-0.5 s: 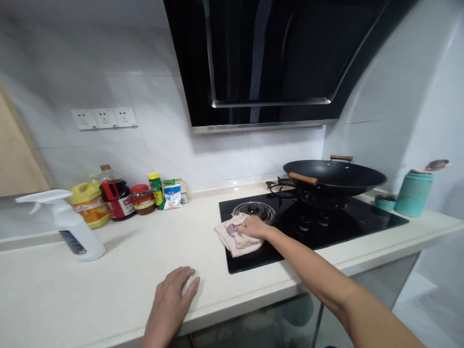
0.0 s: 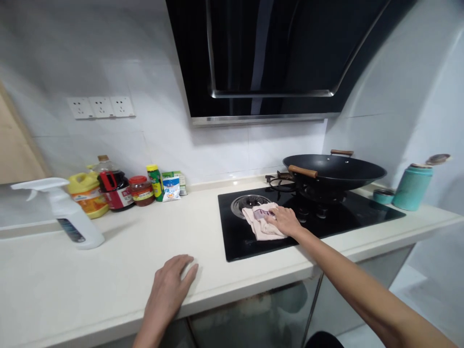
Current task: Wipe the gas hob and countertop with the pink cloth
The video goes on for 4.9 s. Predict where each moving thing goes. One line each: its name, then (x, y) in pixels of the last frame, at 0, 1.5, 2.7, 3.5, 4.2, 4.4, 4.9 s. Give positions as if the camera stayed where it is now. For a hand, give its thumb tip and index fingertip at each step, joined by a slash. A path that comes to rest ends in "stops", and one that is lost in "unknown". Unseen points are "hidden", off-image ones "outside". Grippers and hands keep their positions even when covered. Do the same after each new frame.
pink cloth: (264, 221) (347, 228) (227, 282) (263, 274) (91, 324) (118, 314) (270, 277)
left hand: (193, 266)/(193, 261) (193, 263)/(191, 259) (237, 303)/(236, 265) (282, 297)/(282, 260) outside/(94, 297) (119, 334)/(117, 294) (279, 277)/(281, 260)
right hand: (265, 217)/(269, 211) (358, 224)/(358, 220) (297, 240)/(291, 237) (306, 233)/(304, 237) (303, 237)/(302, 236) (302, 236)/(302, 234) (303, 233)/(302, 235)

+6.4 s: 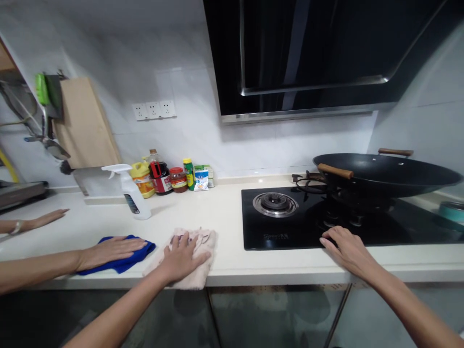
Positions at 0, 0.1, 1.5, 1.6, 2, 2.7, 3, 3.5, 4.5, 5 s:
pink cloth: (190, 258) (192, 253) (203, 219) (206, 216) (224, 194) (230, 205) (228, 235) (234, 253) (246, 208) (253, 190)
left hand: (207, 253)/(197, 237) (211, 249)/(201, 233) (215, 215)/(208, 210) (218, 210)/(211, 206) (234, 190)/(227, 188) (241, 201)/(237, 199) (242, 233)/(238, 224) (244, 239)/(243, 240) (257, 201)/(249, 196) (265, 188)/(258, 184)
right hand: (324, 240)/(324, 241) (322, 241)/(322, 240) (331, 269)/(317, 241) (330, 269)/(317, 241) unknown

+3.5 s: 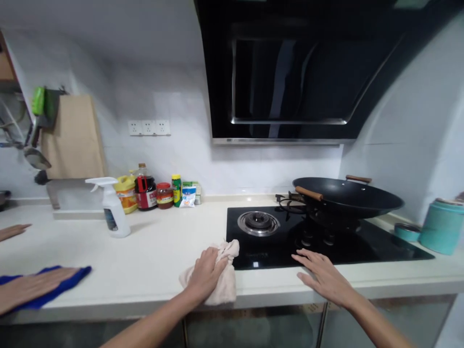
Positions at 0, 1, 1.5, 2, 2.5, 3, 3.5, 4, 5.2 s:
pink cloth: (216, 273) (232, 225) (240, 207) (272, 210) (283, 217) (287, 225) (279, 239) (247, 235) (280, 246)
left hand: (226, 257)/(226, 259) (242, 219)/(235, 214) (251, 206)/(245, 202) (286, 207)/(277, 202) (296, 216)/(285, 209) (303, 227)/(293, 219) (295, 242)/(289, 231) (257, 235)/(254, 224) (295, 247)/(287, 236)

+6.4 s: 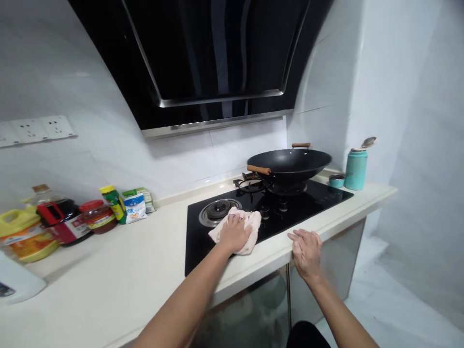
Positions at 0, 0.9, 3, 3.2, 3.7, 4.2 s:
pink cloth: (238, 230) (211, 267) hidden (299, 208) (282, 225) (283, 233)
left hand: (251, 226)/(244, 217) (234, 263)/(226, 244) (188, 276)/(186, 262) (188, 277)/(187, 261) (189, 278)/(188, 261) (191, 279)/(189, 263)
right hand: (296, 243)/(288, 236) (232, 270)/(227, 252) unknown

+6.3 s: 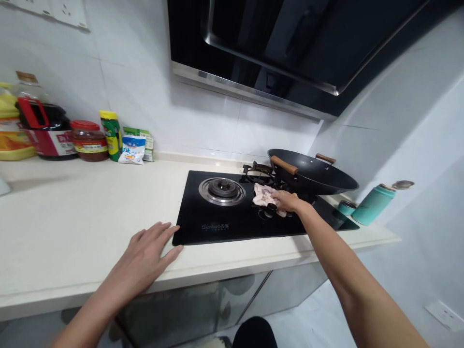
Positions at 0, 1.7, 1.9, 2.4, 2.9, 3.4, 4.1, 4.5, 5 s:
pink cloth: hidden (332, 230) (307, 235) (190, 267) (289, 249) (347, 247) (198, 267) (174, 291) (205, 275)
left hand: (178, 247)/(177, 229) (178, 245)/(178, 227) (179, 244)/(179, 227) (163, 242)/(178, 231) (178, 241)/(180, 230) (180, 244)/(181, 231) (167, 254)/(174, 233) (180, 298)/(174, 260) (226, 300)/(216, 255)

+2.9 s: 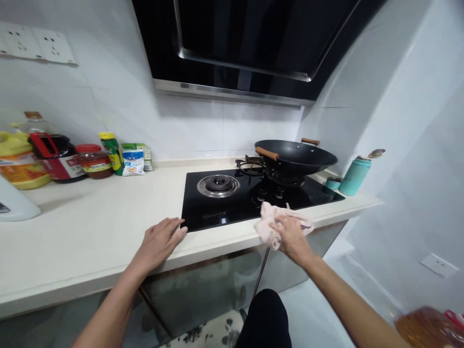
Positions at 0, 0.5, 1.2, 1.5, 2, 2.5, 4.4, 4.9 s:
pink cloth: (281, 224) (333, 217) (203, 246) (185, 262) (211, 253) (230, 252) (227, 254) (84, 296)
left hand: (184, 229)/(185, 222) (186, 231)/(186, 222) (175, 236)/(179, 221) (191, 268)/(181, 239) (230, 269)/(217, 237) (232, 252)/(236, 239) (228, 253)/(230, 244) (82, 310)/(84, 276)
right hand: (276, 238)/(269, 225) (324, 226)/(322, 212) (179, 259)/(174, 247) (183, 284)/(165, 248) (260, 211)/(260, 208) (259, 218)/(262, 215) stops

